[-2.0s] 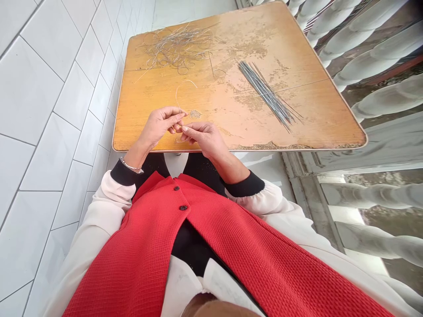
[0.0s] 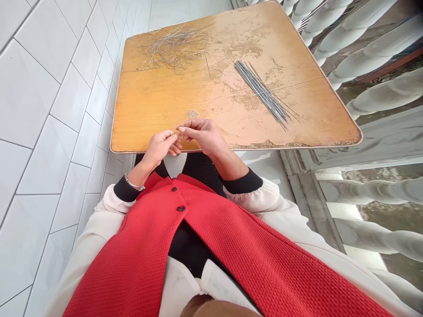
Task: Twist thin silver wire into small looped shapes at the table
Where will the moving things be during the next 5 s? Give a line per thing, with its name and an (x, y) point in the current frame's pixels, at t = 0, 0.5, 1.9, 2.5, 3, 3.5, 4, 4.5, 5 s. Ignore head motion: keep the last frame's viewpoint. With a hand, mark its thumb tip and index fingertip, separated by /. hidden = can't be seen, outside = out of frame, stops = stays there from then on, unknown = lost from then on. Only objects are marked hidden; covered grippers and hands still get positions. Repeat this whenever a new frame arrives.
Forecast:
thin bent silver wire: (178, 131) (179, 134) (188, 126) (186, 121) (191, 115) (190, 118) (190, 114) (188, 112) (189, 117)
left hand: (177, 134)/(179, 142) (176, 141)/(176, 148) (175, 134)/(173, 140) (171, 122)/(169, 127) (173, 119)/(171, 125) (174, 118)/(171, 124) (173, 118)/(170, 124) (174, 122)/(172, 129) (173, 122)/(172, 129)
right hand: (176, 130)/(179, 132) (177, 133)/(183, 137) (192, 109)/(192, 121) (189, 125)/(186, 129) (191, 114)/(189, 122) (188, 117)/(189, 125) (195, 106)/(188, 121) (194, 109)/(187, 119) (192, 108)/(190, 123)

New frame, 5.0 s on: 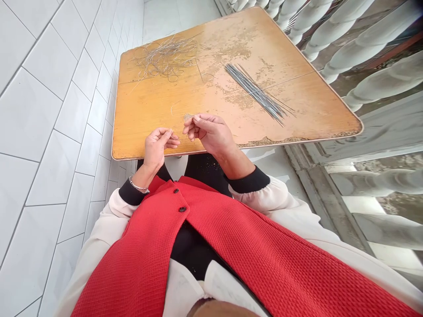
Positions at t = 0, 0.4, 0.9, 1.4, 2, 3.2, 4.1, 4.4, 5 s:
left hand: (171, 128)/(170, 134) (168, 127)/(168, 132) (173, 125)/(175, 131) (170, 109)/(172, 123) (171, 130)/(172, 134) (172, 100)/(176, 108) (175, 125)/(176, 132) (173, 121)/(174, 132) (168, 122)/(173, 129)
right hand: (187, 113)/(186, 127) (185, 118)/(189, 131) (187, 120)/(186, 129) (184, 123)/(185, 133) (187, 120)/(189, 131) (182, 127)/(186, 139) (186, 119)/(186, 127) (189, 121)/(185, 127) (188, 123)/(189, 131)

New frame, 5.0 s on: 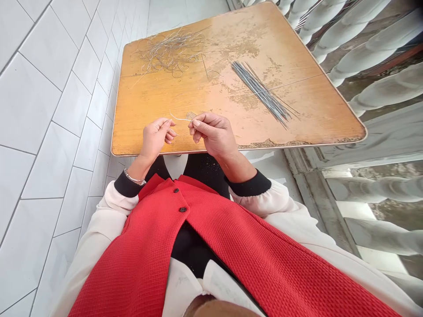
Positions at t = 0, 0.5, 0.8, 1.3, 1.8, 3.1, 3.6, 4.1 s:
thin bent silver wire: (184, 120) (185, 112) (184, 115) (185, 116) (192, 118) (192, 115) (188, 117) (183, 117)
left hand: (170, 119)/(175, 127) (175, 118)/(177, 126) (172, 122)/(176, 128) (171, 119)/(175, 127) (178, 123)/(181, 133) (172, 120)/(183, 135) (167, 122)/(177, 131) (171, 103)/(172, 108)
right hand: (191, 121)/(191, 129) (192, 114)/(193, 123) (192, 118)/(193, 122) (189, 118)/(192, 120) (195, 109)/(194, 114) (187, 114)/(187, 121) (184, 120)/(185, 123) (181, 124)/(183, 128)

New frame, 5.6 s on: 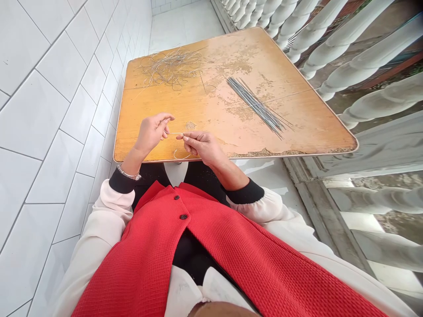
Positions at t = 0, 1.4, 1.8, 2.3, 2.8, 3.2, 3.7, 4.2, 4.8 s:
thin bent silver wire: (178, 134) (180, 136) (181, 132) (180, 132) (181, 131) (186, 129) (193, 125) (185, 127) (178, 136)
left hand: (170, 117)/(175, 121) (177, 126)/(174, 131) (175, 127)/(174, 131) (176, 123)/(174, 129) (171, 123)/(169, 124) (176, 143)/(175, 146) (174, 145)/(174, 148) (164, 133)/(164, 136) (164, 120)/(164, 119)
right hand: (180, 138)/(176, 140) (179, 141)/(175, 144) (180, 139)/(176, 141) (176, 137)/(173, 140) (181, 133)/(178, 137) (185, 130)/(183, 133) (189, 117)/(189, 127) (186, 127)/(189, 135) (187, 126)/(189, 135)

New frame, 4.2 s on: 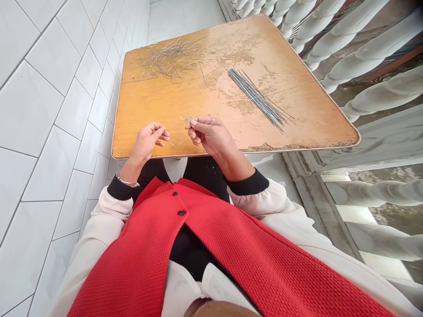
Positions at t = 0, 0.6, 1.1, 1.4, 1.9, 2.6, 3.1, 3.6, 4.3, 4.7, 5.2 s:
thin bent silver wire: (184, 122) (177, 131) (183, 122) (187, 121) (187, 120) (186, 122) (185, 125) (185, 124) (181, 123) (180, 127) (184, 123)
left hand: (163, 128)/(163, 131) (162, 115)/(162, 113) (174, 134)/(173, 138) (176, 131)/(175, 136) (175, 127)/(178, 128) (181, 130)/(180, 133) (177, 132)/(177, 134) (177, 129)/(176, 132) (175, 111)/(174, 115) (174, 107)/(175, 116) (181, 128)/(178, 130)
right hand: (185, 122)/(188, 129) (186, 120)/(188, 130) (187, 117)/(188, 127) (193, 109)/(193, 123) (196, 109)/(192, 122) (189, 117)/(187, 120) (188, 120)/(187, 121) (187, 121)/(188, 121) (183, 125)/(183, 127) (182, 129)/(177, 133) (182, 122)/(183, 125)

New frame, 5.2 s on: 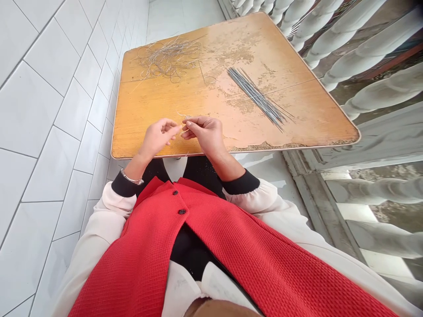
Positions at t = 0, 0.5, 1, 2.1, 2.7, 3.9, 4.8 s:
thin bent silver wire: (184, 122) (181, 126) (182, 125) (177, 132) (176, 137) (177, 139) (177, 135)
left hand: (181, 128)/(177, 129) (177, 130)/(175, 134) (175, 133)/(175, 134) (173, 125)/(173, 128) (174, 130)/(173, 134) (175, 131)/(175, 134) (171, 126)/(172, 130)
right hand: (181, 121)/(182, 124) (181, 124)/(182, 126) (181, 126)/(182, 127) (179, 134)/(178, 138) (182, 139)/(176, 141) (180, 138)/(178, 141) (185, 133)/(181, 137)

